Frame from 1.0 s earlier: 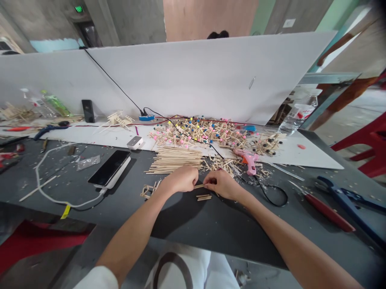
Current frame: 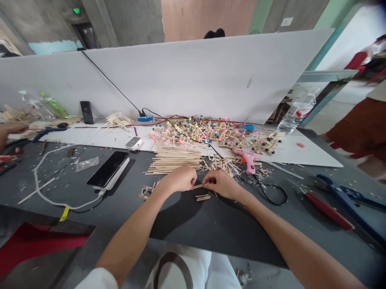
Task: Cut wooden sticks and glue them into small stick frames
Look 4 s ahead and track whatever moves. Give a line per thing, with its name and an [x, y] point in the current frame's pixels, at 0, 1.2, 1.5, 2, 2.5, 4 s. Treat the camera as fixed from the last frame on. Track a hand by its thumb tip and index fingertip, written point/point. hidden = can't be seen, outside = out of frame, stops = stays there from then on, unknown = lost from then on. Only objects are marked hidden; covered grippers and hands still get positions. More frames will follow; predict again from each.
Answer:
right hand: [205, 185]/[203, 186] [209, 182]/[208, 180] [209, 174]/[206, 174] [206, 178]/[205, 174] [205, 177]/[207, 169] [212, 181]/[208, 180]

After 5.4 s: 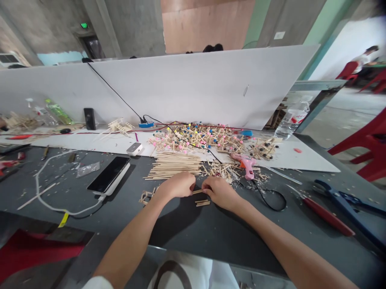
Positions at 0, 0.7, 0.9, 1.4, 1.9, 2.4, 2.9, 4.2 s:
right hand: [206, 189]/[203, 192] [208, 180]/[209, 184] [214, 178]/[210, 179] [208, 187]/[205, 187] [205, 189]/[202, 192] [204, 189]/[204, 192] [204, 188]/[203, 190] [214, 174]/[209, 177]

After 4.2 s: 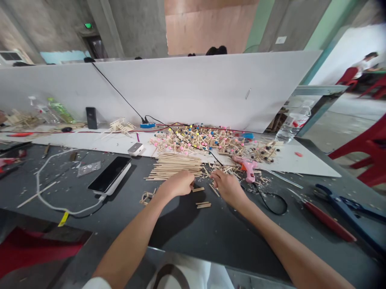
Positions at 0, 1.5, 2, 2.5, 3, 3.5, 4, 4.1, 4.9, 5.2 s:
left hand: [189, 187]/[190, 191] [195, 188]/[196, 190] [197, 188]/[196, 189] [199, 187]/[198, 189] [197, 188]/[197, 190] [195, 188]/[197, 190] [194, 189]/[196, 192] [194, 189]/[196, 191] [210, 184]/[215, 181] [208, 181]/[211, 182]
right hand: [215, 177]/[211, 179] [207, 188]/[204, 189] [206, 187]/[203, 188] [209, 183]/[207, 187] [212, 184]/[203, 181] [220, 175]/[210, 175] [216, 176]/[210, 166] [213, 179]/[206, 172] [211, 182]/[207, 174] [214, 178]/[210, 172]

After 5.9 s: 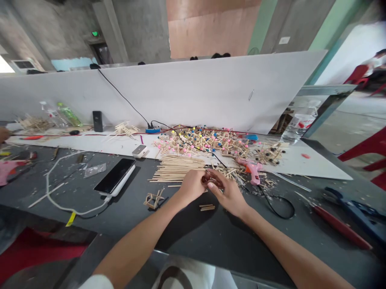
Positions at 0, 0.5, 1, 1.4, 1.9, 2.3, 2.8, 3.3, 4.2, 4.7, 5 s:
short wooden stick: [208, 180] [205, 173] [210, 170] [207, 170] [209, 171] [221, 176] [212, 185] [211, 186] [214, 186] hidden hidden
left hand: [212, 183]/[211, 184] [213, 175]/[207, 177] [211, 171]/[211, 176] [211, 169]/[211, 175] [211, 170]/[210, 176] [194, 167]/[196, 167] [204, 180]/[202, 183] [201, 186]/[205, 188] [201, 188]/[203, 190] [202, 193]/[201, 192] [201, 193]/[200, 192]
right hand: [209, 184]/[206, 171] [209, 187]/[212, 164] [220, 175]/[214, 166] [216, 178]/[210, 167] [220, 174]/[215, 164] [222, 174]/[221, 171] [212, 187]/[207, 186] [217, 188]/[209, 187] [215, 186]/[210, 185] [208, 189]/[204, 189] [208, 190]/[205, 192]

